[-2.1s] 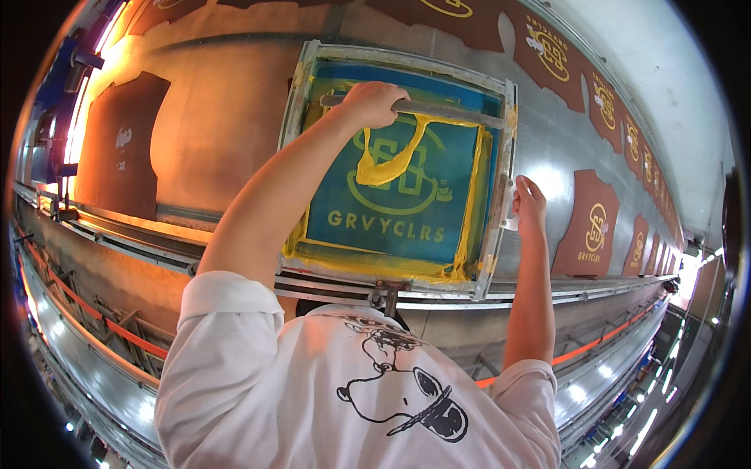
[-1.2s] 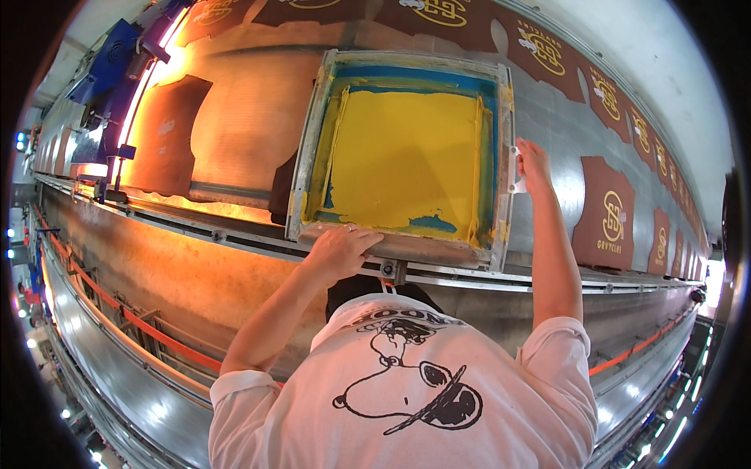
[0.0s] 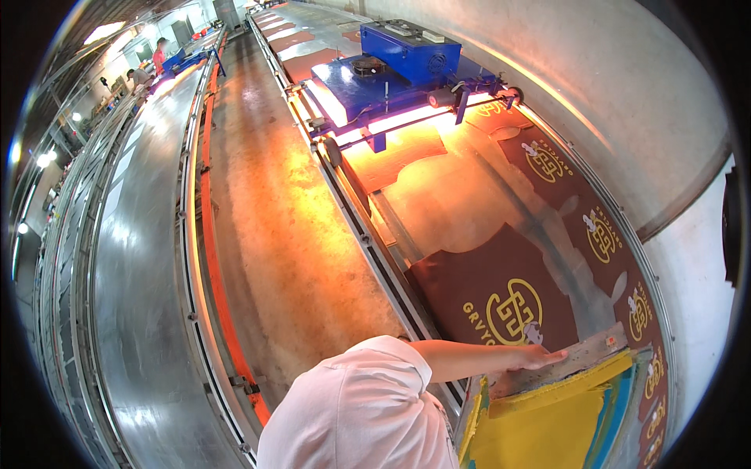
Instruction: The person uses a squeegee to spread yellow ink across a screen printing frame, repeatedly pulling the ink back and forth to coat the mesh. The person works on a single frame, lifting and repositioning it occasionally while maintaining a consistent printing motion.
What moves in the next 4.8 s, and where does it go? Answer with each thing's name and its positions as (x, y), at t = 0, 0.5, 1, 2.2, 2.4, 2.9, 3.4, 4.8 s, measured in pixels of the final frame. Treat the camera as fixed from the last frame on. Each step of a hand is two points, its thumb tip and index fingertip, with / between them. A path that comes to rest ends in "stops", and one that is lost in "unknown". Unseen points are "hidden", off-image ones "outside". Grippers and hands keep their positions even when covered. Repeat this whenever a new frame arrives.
metal squeegee with yellow-inked blade: (559, 368) (548, 420) (509, 437) (464, 396) (457, 394) (429, 403) (128, 240) (231, 43)
screen printing frame with blue mesh: (549, 434) outside outside outside outside (435, 467) (150, 372) (266, 57)
left hand: (568, 352)/(548, 367) (562, 406)/(529, 413) (516, 426)/(501, 418) (457, 383)/(462, 367) (450, 385)/(455, 365) (393, 377)/(402, 367) (103, 221)/(169, 251) (221, 32)/(232, 43)

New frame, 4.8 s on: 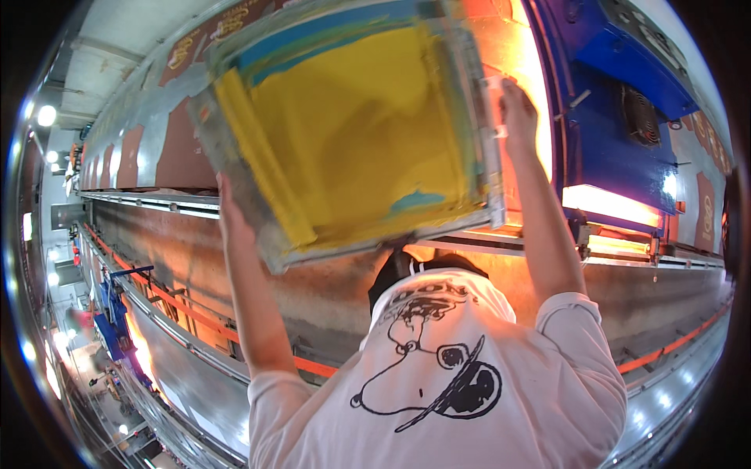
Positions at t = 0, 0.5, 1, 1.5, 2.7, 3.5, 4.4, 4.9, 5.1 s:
metal squeegee with yellow-inked blade: (246, 170) (325, 132) (322, 117) (391, 167) (413, 68) (410, 113) (416, 74) (408, 149) (402, 189)
screen printing frame with blue mesh: (358, 127) (402, 124) (408, 126) (407, 137) (413, 131) (406, 129) stops
left hand: (222, 174)/(235, 170) (300, 121)/(308, 138) (314, 112)/(313, 125) (389, 175)/(373, 157) (406, 72)/(400, 61) (372, 120)/(361, 109) (381, 79)/(369, 71) (370, 153)/(358, 149) (363, 189)/(356, 179)
right hand: (504, 84)/(500, 84) (537, 112)/(537, 117) (525, 125)/(534, 127) (511, 121)/(524, 123) (517, 129)/(527, 131) (455, 122)/(467, 116) (459, 80)/(470, 73) (455, 154)/(467, 149) (451, 192)/(462, 187)

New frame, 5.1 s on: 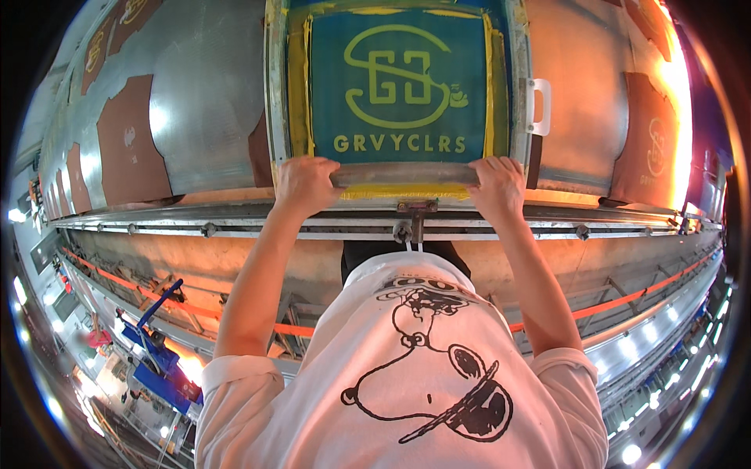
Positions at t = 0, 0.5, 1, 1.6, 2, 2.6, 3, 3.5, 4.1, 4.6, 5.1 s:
metal squeegee with yellow-inked blade: (401, 176) (404, 7) (405, 46) (414, 158) (405, 150) (400, 2) (400, 92) (335, 195) (160, 193) (138, 203) (124, 116)
screen printing frame with blue mesh: (399, 87) (399, 87) (399, 87) (399, 87) (399, 87) (409, 82) (403, 83) (314, 85) (146, 137) (138, 144) (151, 136)
left hand: (350, 181)/(336, 166) (350, 23)/(330, 7) (349, 62)/(327, 41) (391, 173)/(369, 149) (402, 160)/(372, 124) (384, 14)/outside (378, 109)/(382, 86) (319, 203)/(326, 183) (153, 197)/(153, 185) (131, 207)/(129, 197) (121, 125)/(122, 118)
right hand: (464, 175)/(477, 169) (465, 22)/(484, 11) (462, 57)/(483, 50) (454, 166)/(472, 144) (499, 108)/(504, 104) (548, 81)/(547, 84) (555, 68)/(552, 69) (554, 29)/(552, 29) (194, 67)/(208, 58) (161, 109)/(173, 99) (175, 110)/(185, 101)

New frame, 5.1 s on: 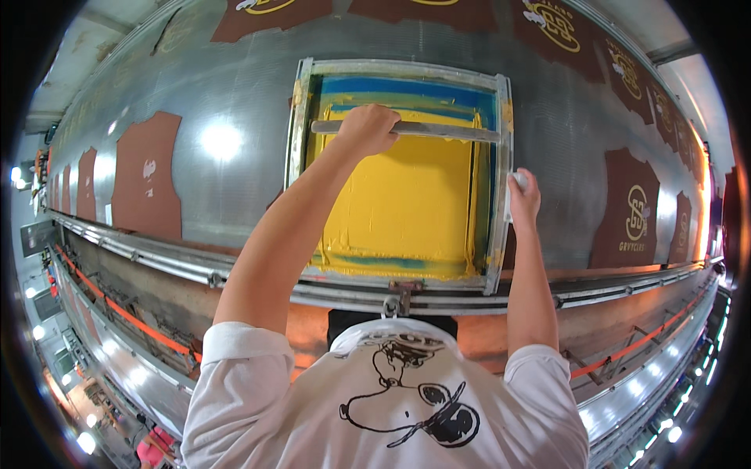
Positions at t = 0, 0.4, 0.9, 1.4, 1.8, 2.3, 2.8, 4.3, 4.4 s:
metal squeegee with yellow-inked blade: (408, 130) (412, 108) (411, 105) (397, 239) (402, 195) (408, 110) (397, 251) stops
left hand: (393, 139)/(390, 128) (381, 113)/(378, 102) (358, 114)/(346, 101) (345, 242)/(333, 232) (349, 206)/(332, 196) (357, 117)/(344, 104) (343, 250)/(337, 238) (350, 267)/(337, 250) (352, 268)/(338, 249)
right hand: (511, 177)/(518, 172) (512, 176)/(524, 172) (461, 122)/(476, 107) (446, 244)/(460, 231) (453, 208)/(469, 193) (465, 129)/(477, 110) (451, 255)/(459, 242) (446, 266)/(458, 246) (445, 264)/(457, 241)

